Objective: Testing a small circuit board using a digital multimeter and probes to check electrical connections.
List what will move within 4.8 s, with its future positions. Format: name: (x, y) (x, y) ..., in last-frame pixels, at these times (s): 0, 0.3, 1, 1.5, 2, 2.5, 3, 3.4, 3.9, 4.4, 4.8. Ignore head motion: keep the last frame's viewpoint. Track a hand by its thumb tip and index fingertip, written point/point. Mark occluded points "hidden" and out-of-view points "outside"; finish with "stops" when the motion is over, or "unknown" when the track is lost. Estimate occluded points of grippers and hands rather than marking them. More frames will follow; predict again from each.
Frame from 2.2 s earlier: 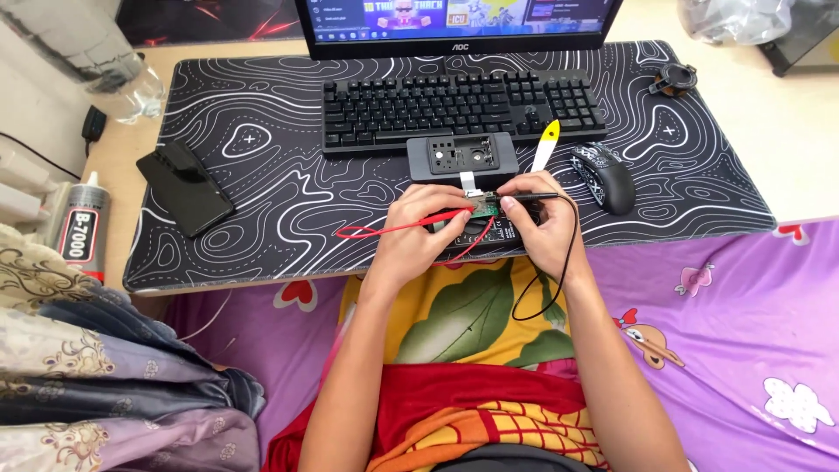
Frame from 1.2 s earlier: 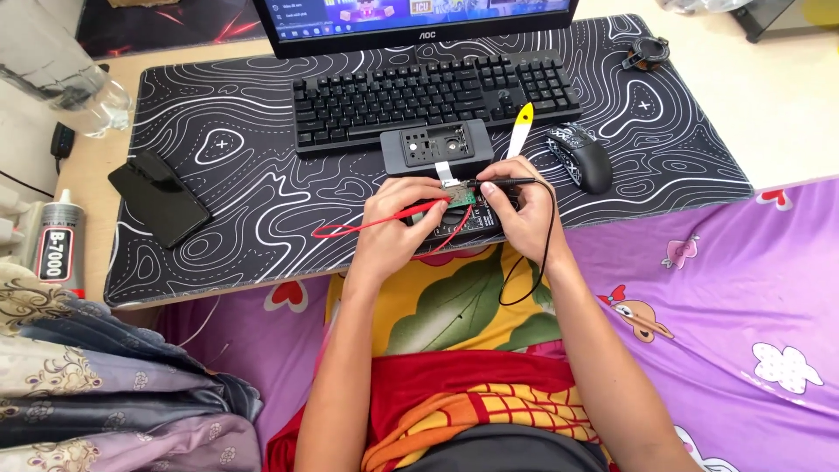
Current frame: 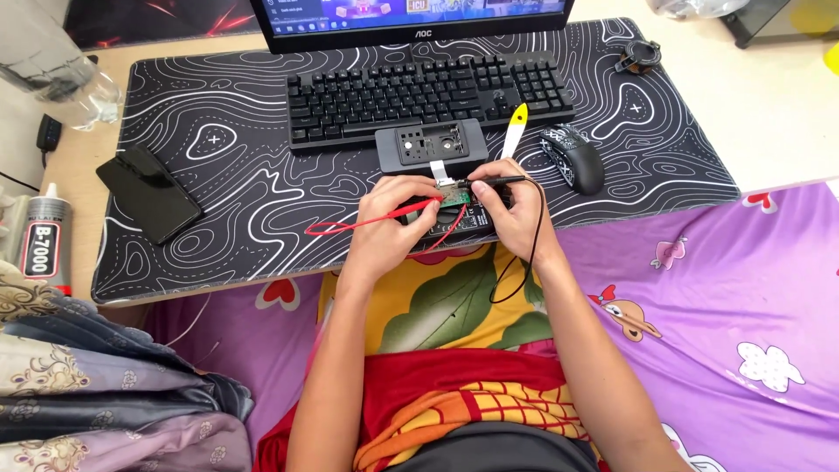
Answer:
red multimeter probe: (414, 206) (412, 208) (413, 208) (388, 196) (333, 173) (354, 168) stops
black multimeter probe: (494, 181) (490, 183) (490, 183) (518, 170) (526, 170) (524, 208) (523, 225) (529, 232) (532, 238) (539, 249) (538, 246)
left hand: (439, 202)/(441, 196) (438, 203)/(440, 196) (438, 203)/(441, 197) (411, 182)/(415, 178) (331, 144)/(341, 152) (464, 234)/(462, 206) (467, 238)/(473, 241) (457, 238)/(482, 256) (460, 246)/(487, 262) (466, 254)/(486, 260) (478, 264)/(486, 270)
right hand: (478, 181)/(470, 176) (470, 184)/(465, 176) (468, 183)/(464, 177) (499, 166)/(489, 183) (503, 167)/(492, 178) (514, 202)/(500, 213) (504, 224)/(493, 228) (518, 231)/(504, 234) (520, 240)/(507, 239) (519, 262)/(511, 256) (519, 254)/(507, 248)

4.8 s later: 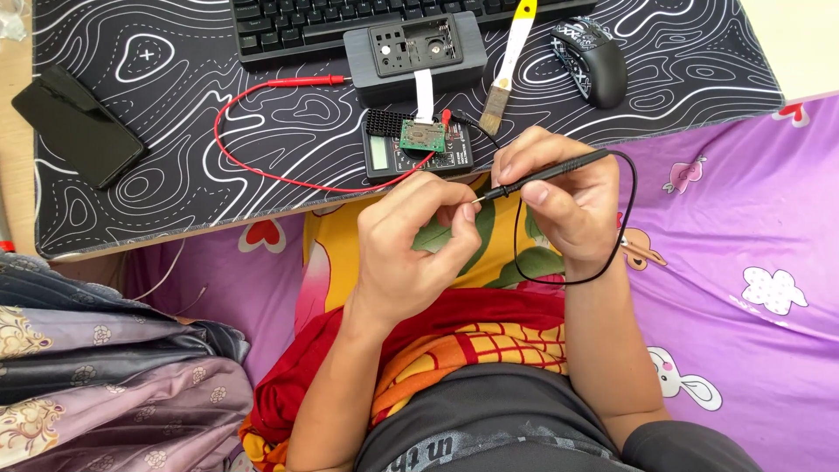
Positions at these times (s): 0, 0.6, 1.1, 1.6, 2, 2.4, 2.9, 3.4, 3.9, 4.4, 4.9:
black multimeter probe: (544, 174) (536, 185) (541, 188) (563, 172) (553, 174) (533, 175) (539, 179) (537, 172) (525, 190) (513, 175) (522, 167)
left hand: (469, 201)/(480, 208) (486, 219)/(498, 232) (480, 227)/(478, 238) (471, 204)/(473, 215) (483, 201)/(479, 208) (463, 194)/(471, 206) (465, 190)/(476, 203) (472, 189)/(479, 184) (449, 174)/(451, 224) (451, 171)/(454, 159) (393, 159)/(419, 199)
right hand: (521, 185)/(506, 178) (533, 186)/(504, 196) (533, 193)/(522, 205) (547, 170)/(546, 194) (533, 174)/(534, 190) (508, 179)/(503, 183) (507, 184)/(507, 179) (514, 165)/(519, 193) (493, 185)/(497, 190) (488, 173)/(486, 165) (511, 169)/(500, 174)

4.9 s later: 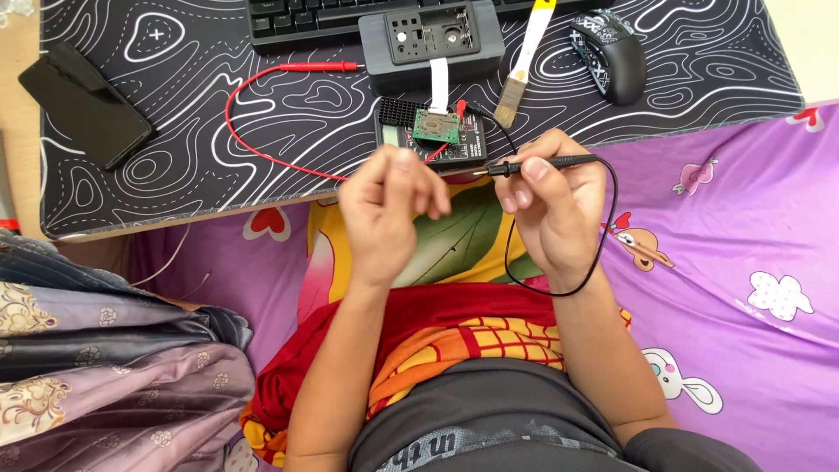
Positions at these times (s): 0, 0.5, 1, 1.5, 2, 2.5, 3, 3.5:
black multimeter probe: (537, 164) (529, 167) (552, 145) (579, 143) hidden hidden hidden hidden
left hand: (408, 151)/(432, 193) (463, 173)/(466, 163) (398, 149)/(391, 142) (402, 230)/(413, 217) (439, 188)/(399, 117) (445, 148)/(409, 100) stops
right hand: (527, 165)/(514, 170) (514, 162)/(505, 164) (542, 134)/(529, 130) (555, 132)/(540, 121) (588, 58)/(609, 7) (595, 43)/(615, 9) (598, 44)/(603, 17) (597, 47)/(616, 6)

